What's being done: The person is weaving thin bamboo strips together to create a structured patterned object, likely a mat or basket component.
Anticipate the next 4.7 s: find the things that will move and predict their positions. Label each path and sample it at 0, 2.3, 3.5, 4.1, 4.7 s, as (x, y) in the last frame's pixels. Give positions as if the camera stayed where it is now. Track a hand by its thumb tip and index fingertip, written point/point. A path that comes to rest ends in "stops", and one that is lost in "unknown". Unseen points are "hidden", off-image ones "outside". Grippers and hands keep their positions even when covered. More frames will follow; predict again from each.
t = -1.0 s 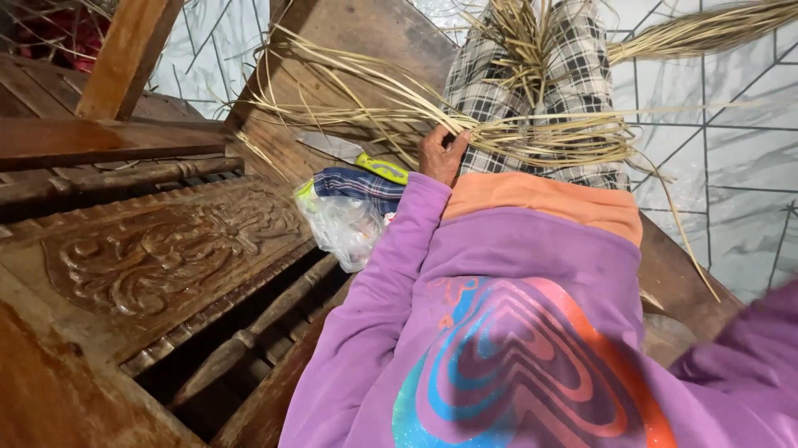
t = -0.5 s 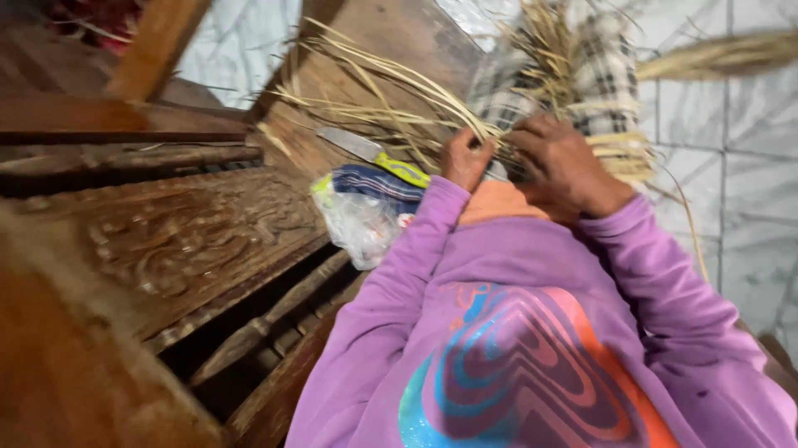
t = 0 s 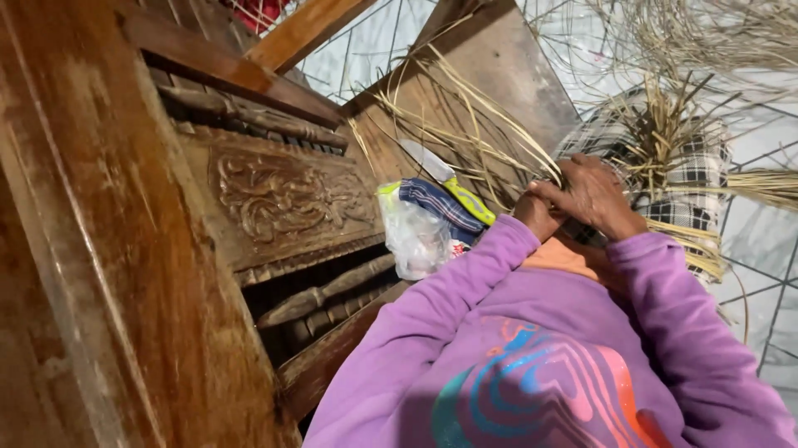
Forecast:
bunch of partly woven bamboo strips: (559, 182) (606, 196) (617, 207) (618, 201) (619, 200)
left hand: (569, 209)/(554, 206) (596, 215)/(582, 216) (608, 202)/(596, 202) (610, 201)/(601, 198) (605, 196)/(602, 199)
right hand: (535, 188)/(563, 186) (618, 132)/(633, 135) (600, 252)/(608, 228) (624, 238)/(622, 205) (613, 248)/(621, 211)

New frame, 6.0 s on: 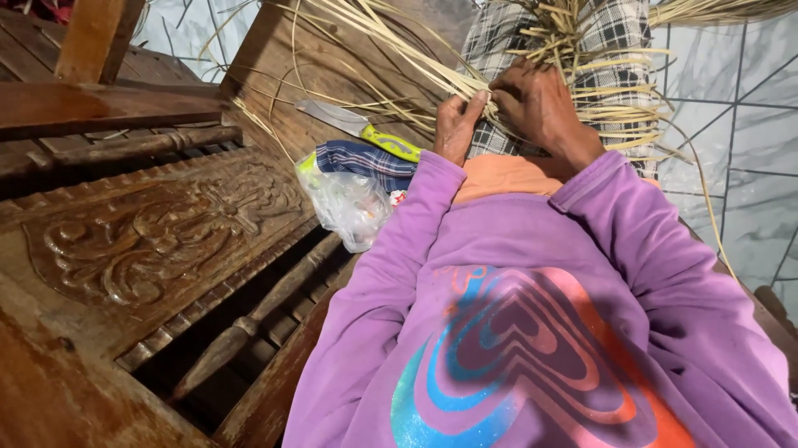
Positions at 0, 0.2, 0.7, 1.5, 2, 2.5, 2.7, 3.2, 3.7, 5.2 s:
left hand: (482, 97)/(476, 118) (479, 104)/(481, 111) (481, 116)/(479, 116) (480, 117)/(478, 116) (481, 114)/(477, 117) (476, 116)/(477, 118) (477, 116)/(477, 117) stops
right hand: (498, 93)/(497, 91) (499, 94)/(498, 88) (501, 95)/(502, 90) (501, 101)/(498, 83) (510, 151)/(494, 116) (507, 118)/(482, 102) (509, 117)/(485, 103) (510, 115)/(487, 104) (512, 115)/(487, 104) (494, 158)/(503, 153)

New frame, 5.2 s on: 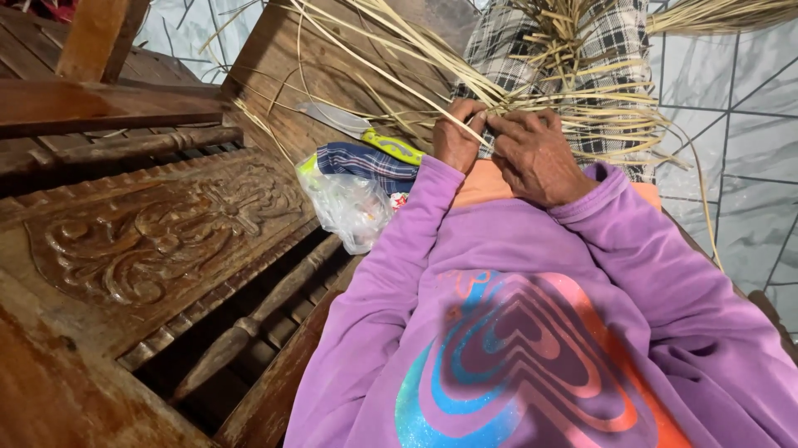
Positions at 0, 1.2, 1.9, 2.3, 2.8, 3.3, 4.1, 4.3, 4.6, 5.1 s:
right hand: (496, 159)/(506, 154) (511, 125)/(512, 126) (514, 97)/(520, 103) (499, 138)/(498, 123) (499, 136)/(509, 137) (496, 153)/(511, 147) (535, 138)/(541, 141) (560, 121)/(570, 116) (520, 116)/(524, 118) (513, 123)/(516, 120)

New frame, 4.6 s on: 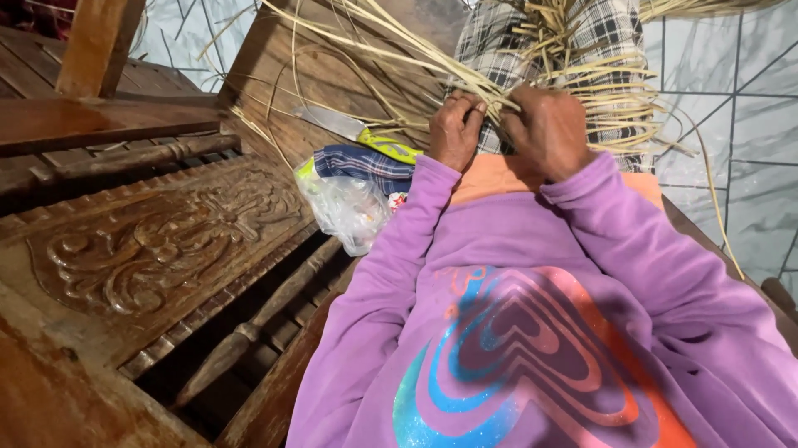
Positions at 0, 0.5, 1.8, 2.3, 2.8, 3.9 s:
bunch of partly woven bamboo strips: (497, 102) (497, 104) (495, 103) (485, 94) (475, 89) (501, 109)
right hand: (511, 114)/(515, 115) (506, 121)/(508, 118) (500, 128)/(509, 131) (493, 101)/(490, 105) (485, 95)/(482, 97) (507, 129)/(512, 134)

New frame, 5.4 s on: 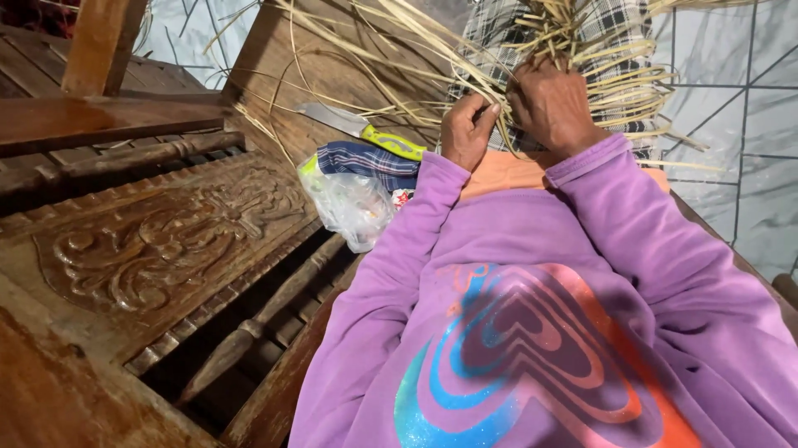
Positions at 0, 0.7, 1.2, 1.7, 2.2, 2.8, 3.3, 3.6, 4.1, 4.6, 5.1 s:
bunch of partly woven bamboo strips: (497, 97) (487, 87) (501, 96) (509, 98) (507, 101) (483, 87) (490, 79) (485, 82) (481, 80) (508, 99) (508, 103)
left hand: (496, 109)/(486, 118) (495, 113)/(489, 114) (498, 112)/(497, 112) (503, 111)/(497, 112) (498, 109)/(490, 112) (496, 117)/(488, 111) (494, 113)/(496, 97) (496, 113)/(496, 107) (497, 114)/(487, 120) (491, 117)/(492, 108) (493, 111)/(487, 110)
right hand: (516, 89)/(523, 89) (498, 94)/(502, 95) (516, 73)/(515, 80) (512, 117)/(540, 132) (509, 128)/(518, 127) (492, 101)/(494, 93) (503, 86)/(501, 87) (497, 92)/(492, 87) (489, 98)/(493, 97) (516, 128)/(515, 121) (521, 131)/(519, 127)

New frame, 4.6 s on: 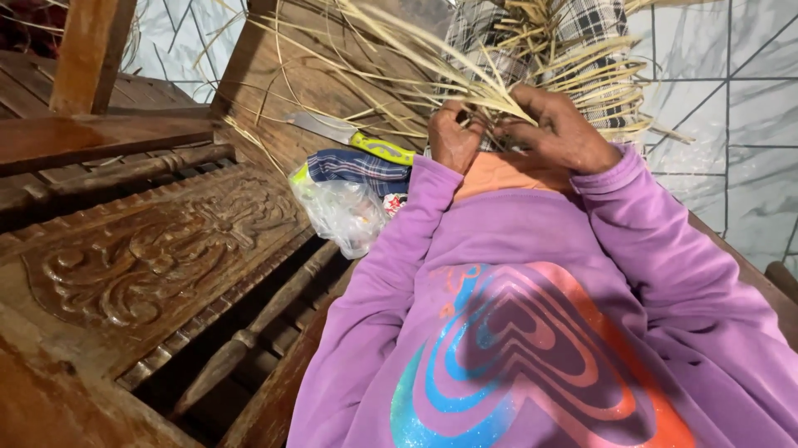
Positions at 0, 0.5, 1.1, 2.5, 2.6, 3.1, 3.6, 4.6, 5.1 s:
bunch of partly woven bamboo strips: (493, 102) (493, 106) (492, 100) (472, 94) (467, 85) (486, 91) (485, 89) (488, 90) (490, 97)
right hand: (501, 129)/(500, 122) (506, 133)/(504, 128) (520, 107)/(530, 116) (485, 96)/(485, 95) (476, 105)/(472, 100) (498, 103)/(501, 99) (494, 100)/(496, 87) (509, 88)/(519, 89) (507, 111)/(519, 116)

